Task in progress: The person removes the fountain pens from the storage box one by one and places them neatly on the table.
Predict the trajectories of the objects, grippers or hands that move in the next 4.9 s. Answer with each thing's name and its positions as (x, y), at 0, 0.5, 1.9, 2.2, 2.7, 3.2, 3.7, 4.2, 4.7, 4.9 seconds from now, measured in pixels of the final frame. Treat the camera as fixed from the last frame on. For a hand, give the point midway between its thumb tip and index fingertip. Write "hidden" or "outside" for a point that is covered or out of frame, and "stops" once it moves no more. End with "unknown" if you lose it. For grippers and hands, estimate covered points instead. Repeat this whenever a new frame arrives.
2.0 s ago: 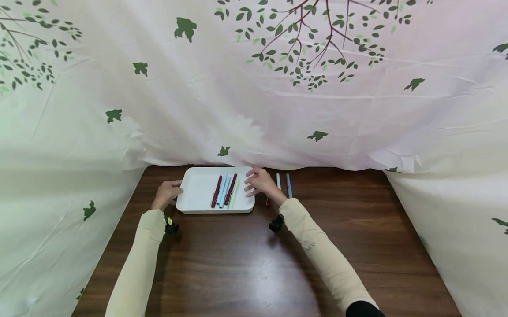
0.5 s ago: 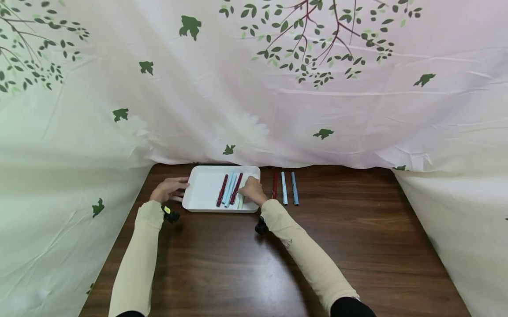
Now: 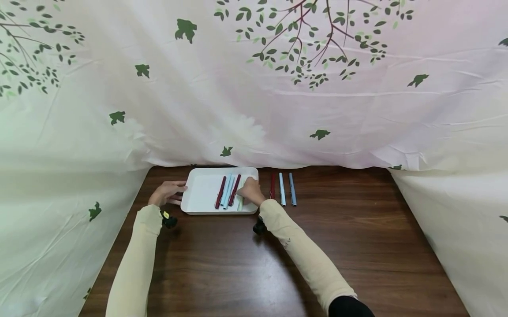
pale green fountain pen: (240, 195) (241, 192) (266, 183) (276, 182) (294, 184) (300, 187) stops
right hand: (243, 194) (244, 186) (269, 177) (279, 177) (298, 179) (304, 183) stops

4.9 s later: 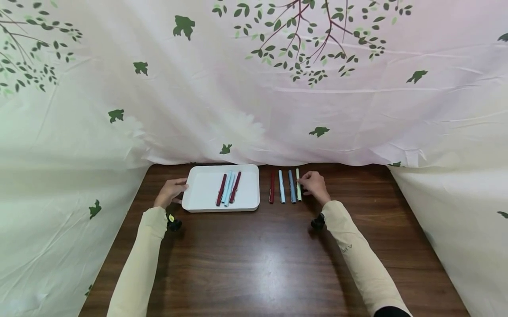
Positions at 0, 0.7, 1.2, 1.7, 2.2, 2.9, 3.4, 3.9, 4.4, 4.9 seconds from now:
dark red fountain pen: (235, 188) (235, 188) (235, 188) (235, 188) (243, 188) (247, 192) (248, 192) (249, 189) (257, 180) (274, 176)
right hand: (303, 181) (288, 173) (265, 176) (254, 183) (246, 190) (246, 195) (251, 191) (250, 189) (259, 177) (278, 171)

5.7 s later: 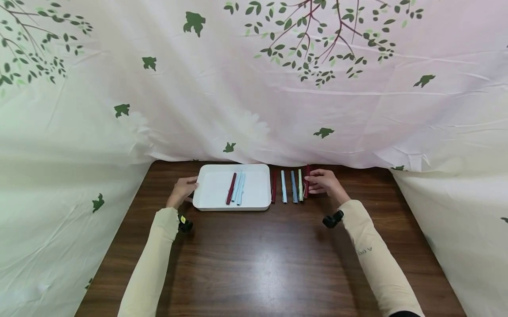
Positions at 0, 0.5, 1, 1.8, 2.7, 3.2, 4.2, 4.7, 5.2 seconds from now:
right hand: (312, 176) (313, 183) (311, 184) (313, 183) (307, 170) (292, 168) (257, 174) (243, 186) (247, 196)

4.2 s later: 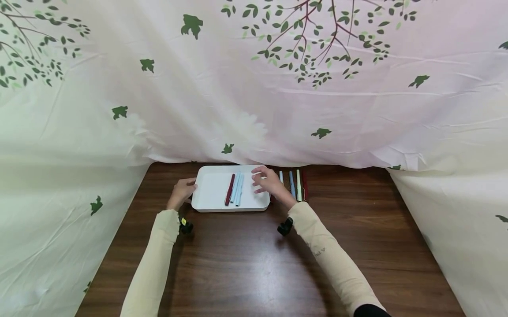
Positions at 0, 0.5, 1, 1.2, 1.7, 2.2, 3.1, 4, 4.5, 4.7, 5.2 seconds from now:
light blue fountain pen: (239, 190) (239, 191) (244, 186) (247, 187) (249, 191) (251, 188) (269, 181) (308, 181) (313, 187) stops
right hand: (255, 175) (242, 186) (246, 197) (249, 197) (252, 193) (253, 186) (273, 179) (312, 177) (319, 185) stops

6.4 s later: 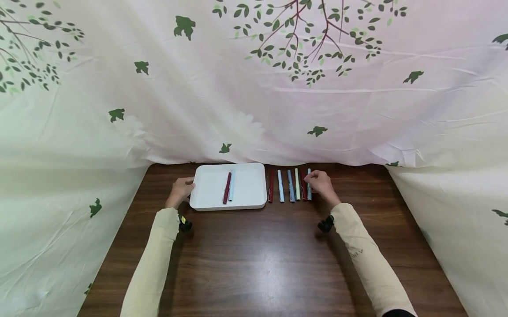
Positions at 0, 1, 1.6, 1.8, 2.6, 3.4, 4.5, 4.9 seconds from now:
light blue fountain pen: (232, 186) (232, 186) (232, 186) (232, 186) (234, 187) (238, 187) (253, 177) (266, 172)
right hand: (311, 179) (278, 174) (262, 175) (254, 178) (238, 187) (241, 189) (255, 178) (268, 173)

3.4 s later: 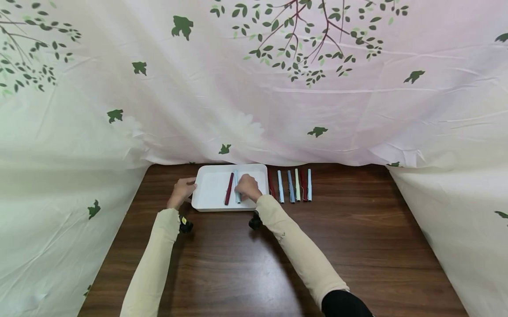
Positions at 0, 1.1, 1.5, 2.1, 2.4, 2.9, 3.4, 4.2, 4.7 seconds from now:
light blue fountain pen: (237, 188) (253, 178) (266, 173) (294, 173) (306, 175) (319, 179) (318, 184) stops
right hand: (241, 189) (255, 179) (268, 173) (298, 174) (310, 176) (324, 180) stops

